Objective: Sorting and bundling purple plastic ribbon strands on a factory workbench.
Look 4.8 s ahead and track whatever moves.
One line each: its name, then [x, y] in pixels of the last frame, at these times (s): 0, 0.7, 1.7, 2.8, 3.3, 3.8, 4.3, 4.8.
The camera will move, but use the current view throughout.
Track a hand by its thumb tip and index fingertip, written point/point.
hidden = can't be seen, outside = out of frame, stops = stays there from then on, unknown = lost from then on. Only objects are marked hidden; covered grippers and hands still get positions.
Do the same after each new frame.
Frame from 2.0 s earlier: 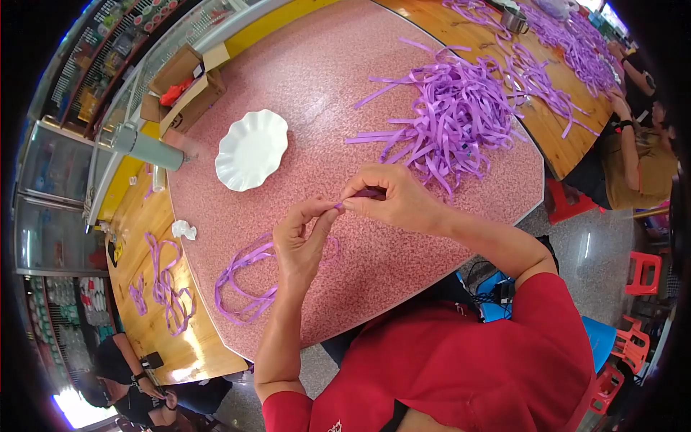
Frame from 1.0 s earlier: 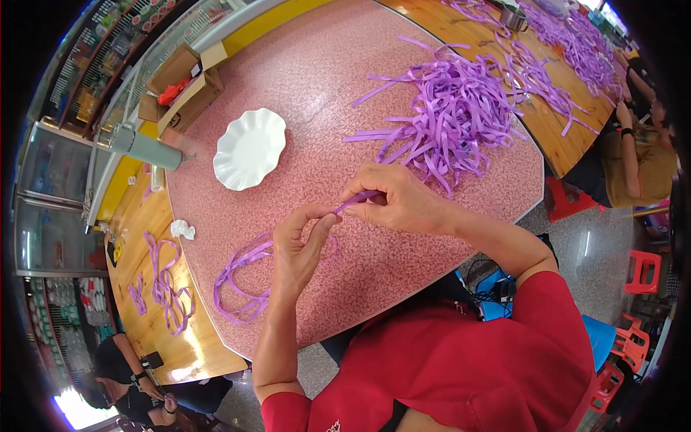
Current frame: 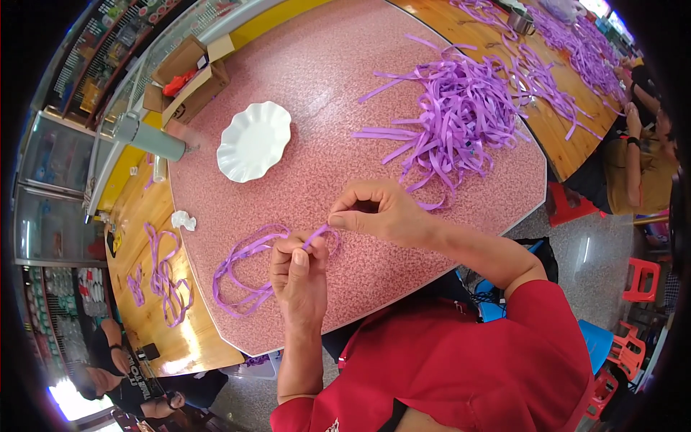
purple ribbon strands being knotted: [321, 231] [335, 219] [339, 228] [348, 235] [347, 225] [343, 216] [348, 215] [358, 218]
left hand: [302, 254]/[306, 250] [329, 241]/[332, 232] [330, 229]/[329, 227] [343, 231]/[339, 229] [346, 232]/[336, 220] [342, 228]/[334, 222] [339, 224]/[333, 223] [343, 227]/[339, 224]
right hand: [337, 227]/[336, 225] [343, 219]/[349, 233] [345, 227]/[344, 221] [355, 232]/[354, 231] [353, 222]/[348, 227] [351, 220]/[348, 218] [361, 218]/[352, 209] [363, 225]/[350, 217]

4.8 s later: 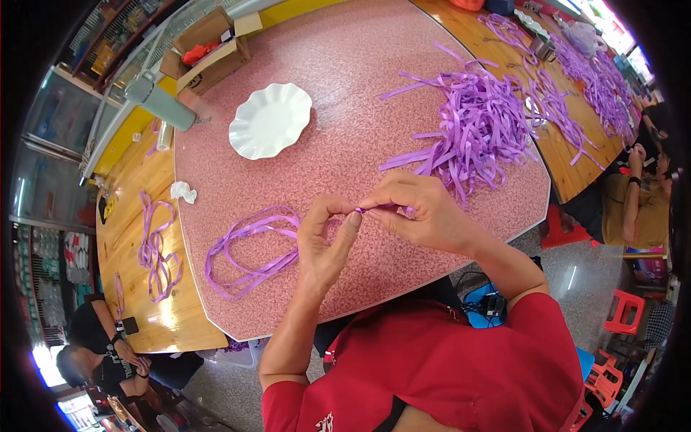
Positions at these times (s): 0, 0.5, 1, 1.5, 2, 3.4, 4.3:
purple ribbon strands being knotted: [373, 208] [367, 215] [367, 216] [390, 207] [351, 260] [421, 171] [340, 236]
left hand: [355, 216]/[352, 212] [358, 221]/[356, 216] [359, 221]/[356, 219] [364, 223]/[360, 208] [339, 262]/[339, 255] [303, 199]/[301, 199] [335, 240]/[335, 237]
right hand: [377, 215]/[367, 205] [376, 219]/[367, 208] [376, 219]/[367, 207] [381, 211]/[381, 204] [366, 259]/[369, 252] [567, 127]/[558, 121] [341, 250]/[326, 229]

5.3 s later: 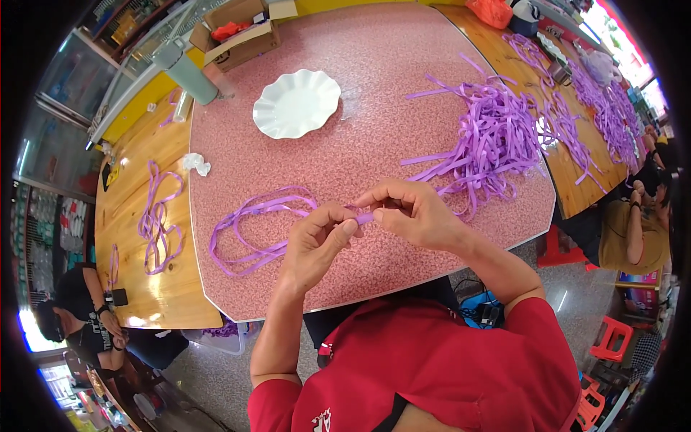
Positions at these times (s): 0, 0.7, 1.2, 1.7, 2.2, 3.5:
purple ribbon strands being knotted: [364, 218] [376, 214] [365, 215] [360, 201] [357, 202] [360, 196]
left hand: [353, 223]/[356, 222] [360, 230]/[358, 215] [353, 225]/[349, 220] [316, 211]/[321, 210] [354, 215]/[362, 207] [355, 197]/[356, 197]
right hand: [375, 220]/[361, 207] [372, 221]/[371, 213] [378, 220]/[376, 212] [373, 211]/[371, 200] [365, 201]/[365, 207] [371, 203]/[372, 193]

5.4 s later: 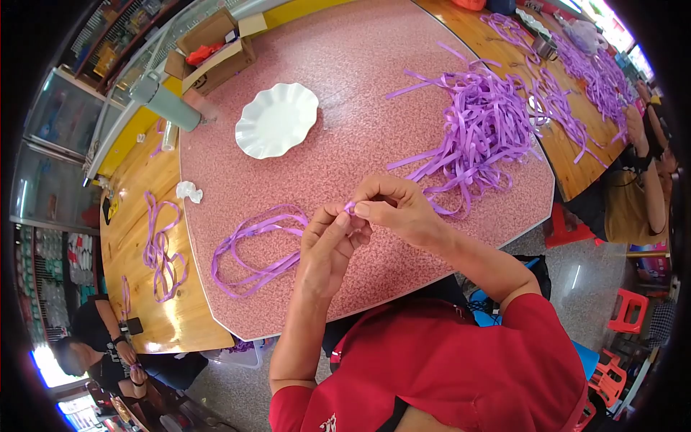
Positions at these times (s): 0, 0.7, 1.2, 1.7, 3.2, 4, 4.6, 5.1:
left hand: [341, 214]/[348, 210] [344, 213]/[346, 210] [350, 211]/[349, 209] [352, 208]/[346, 202] [353, 212]/[346, 205] [354, 208]/[352, 206] [345, 205]/[344, 199] [342, 201]/[342, 198]
right hand: [359, 211]/[356, 213] [360, 210]/[360, 201] [359, 211]/[357, 208] [363, 197]/[359, 204] [362, 198]/[358, 198] [362, 203]/[358, 205] [356, 199]/[353, 204] [355, 196]/[351, 201]

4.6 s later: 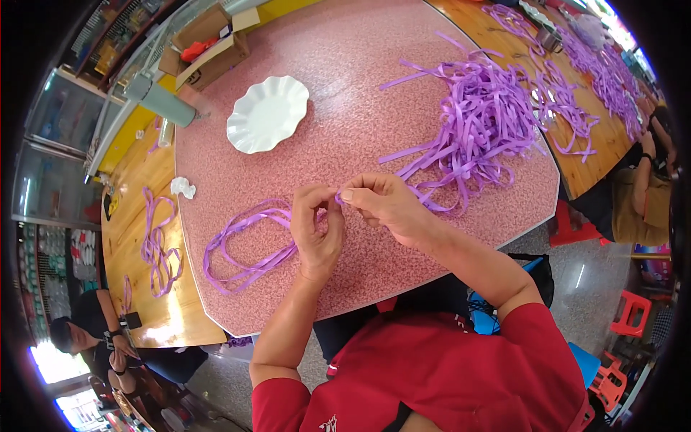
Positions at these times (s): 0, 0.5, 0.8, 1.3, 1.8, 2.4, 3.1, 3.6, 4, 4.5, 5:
purple ribbon strands being knotted: [339, 199] [338, 196] [339, 191] [341, 187] [345, 187] [352, 197] [341, 208] [349, 214] [356, 212] [369, 212] [317, 263]
left hand: [334, 201]/[332, 194] [330, 196]/[331, 193] [335, 192]/[337, 190] [337, 189]/[337, 188] [345, 193]/[342, 192] [347, 200]/[343, 189] [335, 207]/[334, 203] [339, 214]/[341, 212] [345, 218]/[347, 215] [349, 228]/[344, 216] [301, 275]/[297, 273]
right hand: [344, 194]/[341, 199] [343, 191]/[339, 196] [344, 189]/[340, 190] [346, 187]/[343, 189] [353, 183]/[352, 191] [353, 191]/[356, 197] [346, 207]/[342, 206] [358, 217]/[355, 209] [356, 217]/[355, 214] [361, 220]/[364, 215] [325, 269]/[334, 259]

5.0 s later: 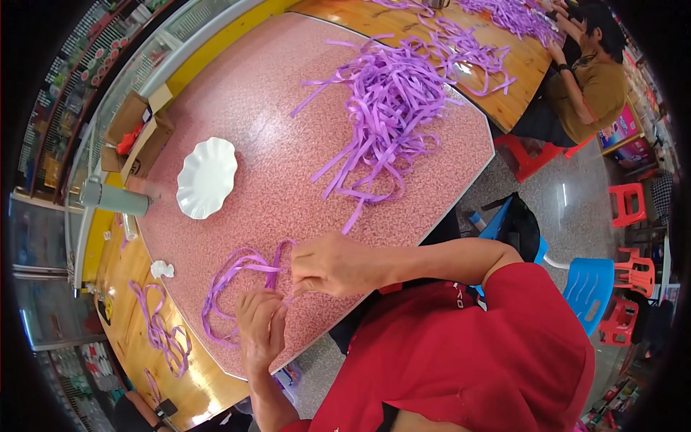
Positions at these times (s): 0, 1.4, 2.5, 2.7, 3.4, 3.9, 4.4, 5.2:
purple ribbon strands being knotted: [292, 289] [347, 193] [318, 251] [314, 263] [287, 237] [302, 240] [310, 242] [331, 199]
left hand: [284, 305]/[280, 305] [322, 233]/[316, 230] [319, 264]/[310, 238] [308, 290]/[306, 279] [174, 333]/[185, 339] [188, 312]/[180, 308] [378, 222]/[367, 168] [216, 256]/[223, 233]
right hand: [299, 291]/[304, 280] [392, 146]/[387, 137] [330, 262]/[323, 255] [327, 280]/[322, 273] [409, 153]/[411, 155] [400, 155]/[392, 152] [395, 192]/[385, 196] [501, 123]/[489, 121]

